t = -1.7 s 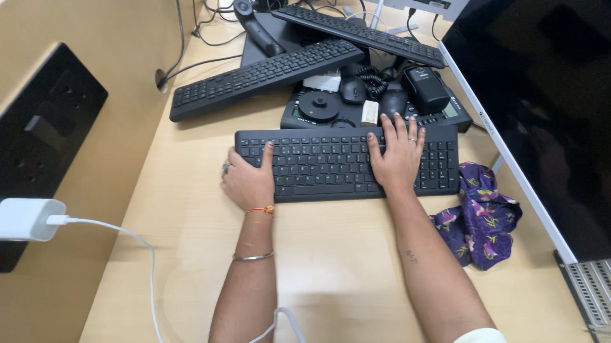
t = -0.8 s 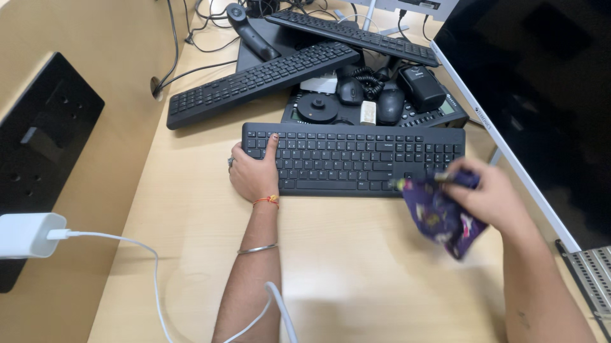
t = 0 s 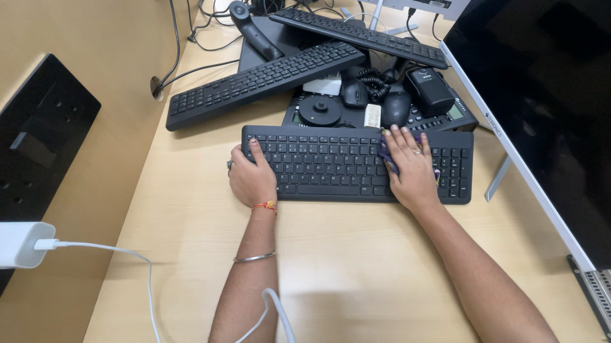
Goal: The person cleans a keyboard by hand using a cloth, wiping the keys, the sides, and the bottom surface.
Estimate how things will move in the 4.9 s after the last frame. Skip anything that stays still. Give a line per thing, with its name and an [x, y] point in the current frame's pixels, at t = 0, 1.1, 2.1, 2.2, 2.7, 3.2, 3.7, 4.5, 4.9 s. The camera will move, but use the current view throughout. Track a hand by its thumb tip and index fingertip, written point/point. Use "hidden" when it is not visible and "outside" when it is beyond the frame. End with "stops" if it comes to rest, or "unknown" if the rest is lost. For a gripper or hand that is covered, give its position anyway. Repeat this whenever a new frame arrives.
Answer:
purple patterned cloth: [409, 159] [360, 161] [296, 154] [284, 156] [299, 155] [382, 165] [438, 160] [281, 133] [346, 136]
right hand: [387, 161]/[386, 131] [344, 163]/[334, 150] [280, 163]/[261, 146] [266, 161]/[252, 146] [283, 170]/[268, 146] [373, 179]/[363, 155] [444, 163]/[439, 145] [254, 147]/[243, 131] [349, 149]/[330, 127]

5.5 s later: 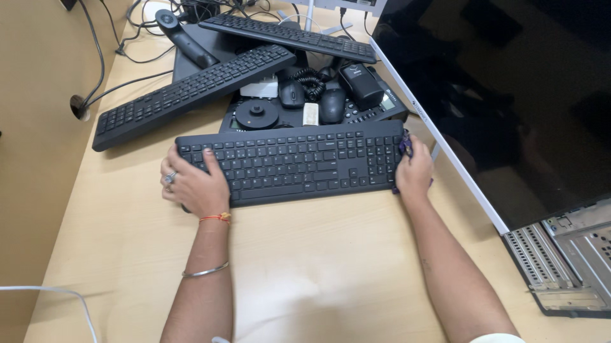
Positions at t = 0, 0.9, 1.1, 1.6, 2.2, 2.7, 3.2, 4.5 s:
black keyboard: [291, 164] [260, 165] [259, 165] [264, 160] [260, 160] [255, 167] [250, 172] [255, 171]
purple patterned cloth: [407, 154] [336, 170] [336, 156] [327, 136] [347, 180] [355, 151] [358, 161] [337, 145]
left hand: [207, 150]/[173, 148] [295, 152]/[279, 133] [296, 153]/[282, 134] [297, 153]/[286, 134] [294, 153]/[283, 132] [295, 159]/[284, 129] [318, 156]/[301, 130] [318, 160]/[295, 136]
right hand: [410, 155]/[411, 136] [323, 182]/[308, 155] [326, 162]/[312, 131] [308, 146]/[297, 116] [321, 206]/[313, 175] [355, 160]/[363, 135] [340, 160]/[367, 145] [318, 151]/[303, 129]

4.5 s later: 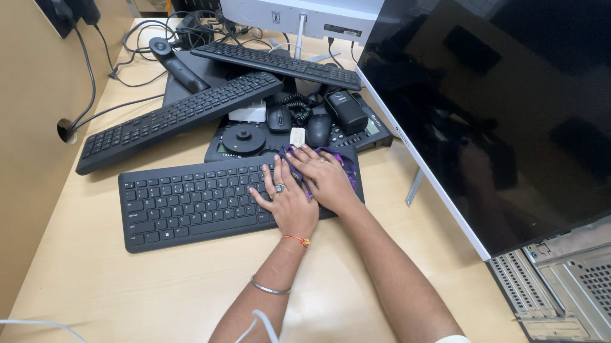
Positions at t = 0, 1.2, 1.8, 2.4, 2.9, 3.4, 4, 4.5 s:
purple patterned cloth: [323, 169] [356, 206] [381, 200] [363, 180] [359, 165] [353, 220] [331, 176] [324, 182]
left hand: [305, 184]/[282, 160] [328, 184]/[305, 153] [329, 185]/[307, 154] [330, 186]/[307, 153] [330, 186]/[308, 152] [327, 181]/[306, 152] [308, 181]/[305, 155] [307, 182]/[305, 155]
right hand: [305, 175]/[290, 153] [340, 221]/[359, 193] [381, 200]/[389, 194] [355, 169]/[369, 163] [355, 153]/[359, 147] [355, 221]/[349, 207] [333, 169]/[333, 152] [332, 197]/[321, 175]

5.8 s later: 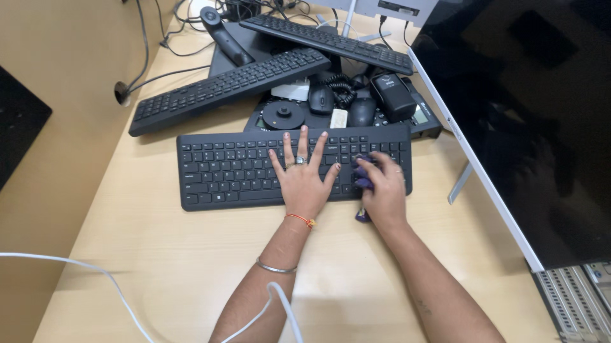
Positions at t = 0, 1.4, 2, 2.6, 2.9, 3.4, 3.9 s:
purple patterned cloth: [365, 183] [363, 185] [360, 199] [359, 195] [397, 172] [385, 201] [375, 184]
right hand: [370, 185]/[361, 161] [368, 182]/[357, 163] [354, 200]/[348, 188] [351, 205]/[336, 190] [406, 180]/[398, 148] [358, 214]/[383, 164] [397, 186]/[394, 165]

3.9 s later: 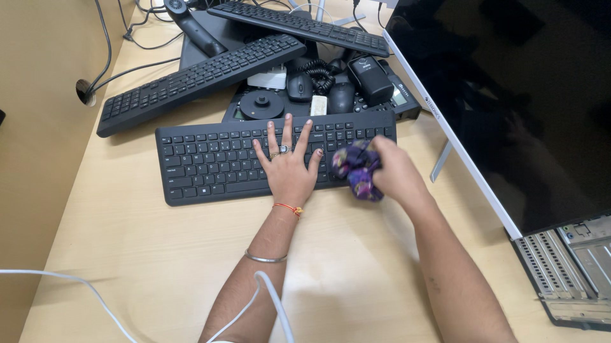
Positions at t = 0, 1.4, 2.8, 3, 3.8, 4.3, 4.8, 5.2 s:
purple patterned cloth: [358, 169] [388, 129] [358, 139] [334, 160] [400, 182] [332, 140] [366, 113] [389, 122]
left hand: [320, 150]/[309, 122] [308, 146]/[275, 121] [311, 148]/[291, 118] [310, 146]/[291, 116] [312, 146]/[292, 116] [306, 145]/[290, 116] stops
right hand: [379, 170]/[374, 148] [390, 135]/[390, 114] [347, 151]/[350, 125] [328, 196]/[324, 168] [400, 191]/[401, 180] [325, 155]/[311, 137] [371, 113]/[367, 100] [382, 136]/[385, 115]

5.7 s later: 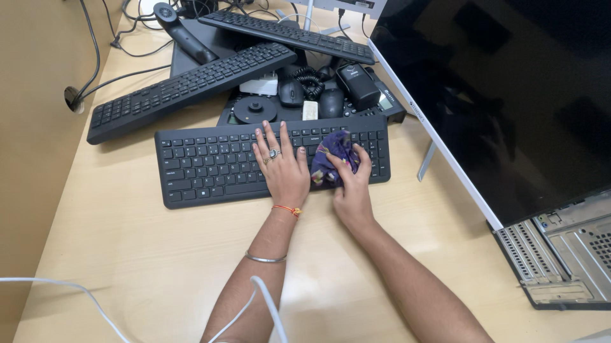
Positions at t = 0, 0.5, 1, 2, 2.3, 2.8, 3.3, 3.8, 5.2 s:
black keyboard: [274, 160] [279, 168] [278, 166] [279, 169] [279, 168] [278, 173] [279, 172] [279, 171] [273, 170]
purple patterned cloth: [334, 159] [341, 166] [338, 162] [318, 157] [335, 159] [332, 166] [254, 149] [308, 153] [373, 139]
left hand: [301, 148]/[280, 123] [355, 200]/[348, 147] [326, 177]/[343, 158] [327, 179]/[340, 156] [366, 195]/[359, 173] [351, 193]/[355, 166] [268, 158]/[273, 130] [322, 166]/[331, 137] [309, 154]/[301, 126]
right hand: [344, 186]/[330, 156] [335, 170]/[348, 156] [372, 153]/[376, 140] [369, 144]/[366, 142] [373, 145]/[368, 144] [368, 145]/[370, 144] [363, 144]/[369, 145] [361, 145]/[367, 145] [355, 152]/[371, 132]

